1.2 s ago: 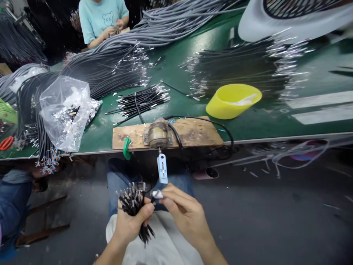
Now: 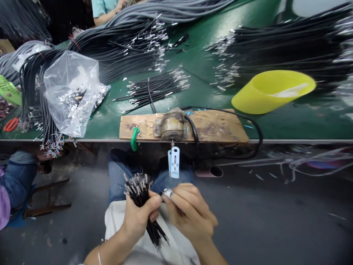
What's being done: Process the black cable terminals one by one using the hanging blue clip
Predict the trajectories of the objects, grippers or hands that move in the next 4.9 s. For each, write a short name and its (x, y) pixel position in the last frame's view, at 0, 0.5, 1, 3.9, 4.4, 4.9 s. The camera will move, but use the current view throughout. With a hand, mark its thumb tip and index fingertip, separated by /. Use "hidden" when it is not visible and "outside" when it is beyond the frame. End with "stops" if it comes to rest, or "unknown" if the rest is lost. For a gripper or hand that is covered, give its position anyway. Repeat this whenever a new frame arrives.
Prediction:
bundle of short black cables: (143, 202) (137, 207) (134, 205) hidden hidden (134, 200)
left hand: (159, 195)/(157, 205) (154, 202)/(150, 212) (153, 204)/(150, 211) outside outside (152, 200)/(152, 205)
right hand: (165, 194)/(161, 202) (171, 193)/(168, 196) (161, 201)/(161, 195) unknown

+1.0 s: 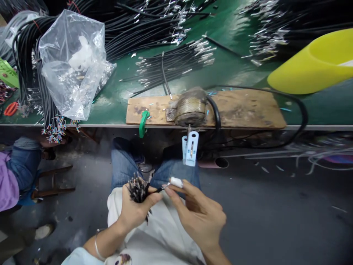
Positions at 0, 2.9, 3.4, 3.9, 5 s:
bundle of short black cables: (138, 191) hidden hidden (140, 187) (144, 184)
left hand: (159, 190)/(155, 198) outside outside (161, 188)/(158, 191) (176, 186)/(173, 187)

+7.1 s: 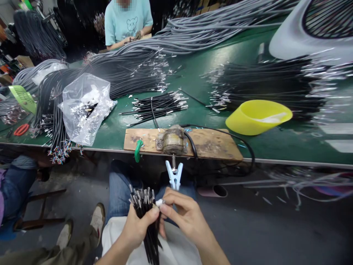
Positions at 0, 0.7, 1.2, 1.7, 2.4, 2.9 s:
bundle of short black cables: (146, 216) (144, 217) (147, 211) (150, 206) (146, 198) (146, 205)
left hand: (158, 209)/(160, 218) (159, 214)/(155, 215) (160, 205)/(159, 210) (178, 215)/(172, 215) (168, 195)/(168, 201) (169, 207)/(164, 209)
right hand: (159, 203)/(164, 218) (166, 205)/(157, 204) (169, 200)/(167, 208) (177, 201)/(175, 202) (185, 161)/(164, 174) (177, 202)/(169, 199)

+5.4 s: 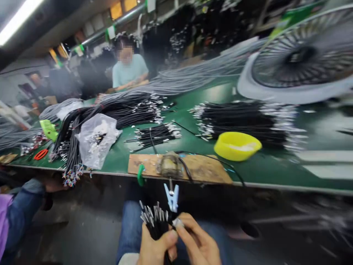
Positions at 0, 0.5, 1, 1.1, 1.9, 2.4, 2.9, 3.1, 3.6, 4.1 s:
bundle of short black cables: (157, 227) (158, 229) (154, 220) (154, 220) (152, 218) (153, 230) (151, 232) (150, 233) (152, 231) (157, 234)
left hand: (174, 230)/(168, 228) (171, 219)/(171, 230) (173, 221)/(171, 230) (174, 223)/(171, 229) (170, 217)/(168, 219) (170, 228)/(167, 231) unknown
right hand: (175, 222)/(173, 230) (171, 209)/(175, 222) (174, 213)/(172, 220) (176, 210)/(177, 216) (183, 180)/(166, 189) (178, 224)/(174, 220) (165, 216)/(167, 223) (170, 214)/(167, 220) (171, 220)/(167, 215) (177, 217)/(172, 220)

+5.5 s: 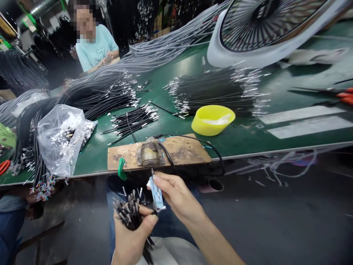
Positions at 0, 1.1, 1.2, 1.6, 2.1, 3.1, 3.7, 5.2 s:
bundle of short black cables: (133, 217) (138, 243) (139, 244) (141, 240) (144, 235) (134, 217) (136, 227) (142, 237)
left hand: (153, 213)/(151, 215) (157, 244)/(151, 250) (160, 248)/(149, 249) (153, 229)/(152, 232) (158, 230)/(155, 233) (156, 217)/(155, 220) (157, 228)/(156, 227) (155, 231)/(156, 238)
right hand: (150, 176)/(155, 190) (147, 225)/(151, 231) (144, 230)/(147, 236) (159, 220)/(157, 236) (159, 218)/(161, 229) (150, 176)/(155, 188) (173, 191)/(177, 211) (156, 221)/(156, 226)

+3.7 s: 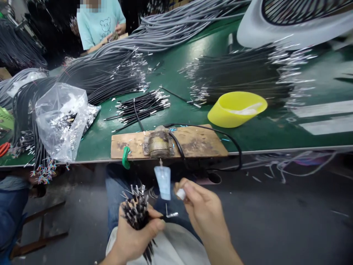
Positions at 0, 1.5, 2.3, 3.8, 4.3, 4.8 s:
bundle of short black cables: (138, 215) (144, 224) (140, 215) (143, 224) (146, 226) (146, 219)
left hand: (160, 217)/(158, 215) (158, 220)/(157, 226) (165, 221)/(158, 219) (159, 221)/(154, 210) (160, 223)/(161, 232) (164, 218)/(157, 220)
right hand: (182, 183)/(183, 202) (161, 212)/(159, 215) (168, 191)/(164, 195) (161, 203)/(164, 215) (170, 208)/(162, 214) (172, 207)/(169, 215)

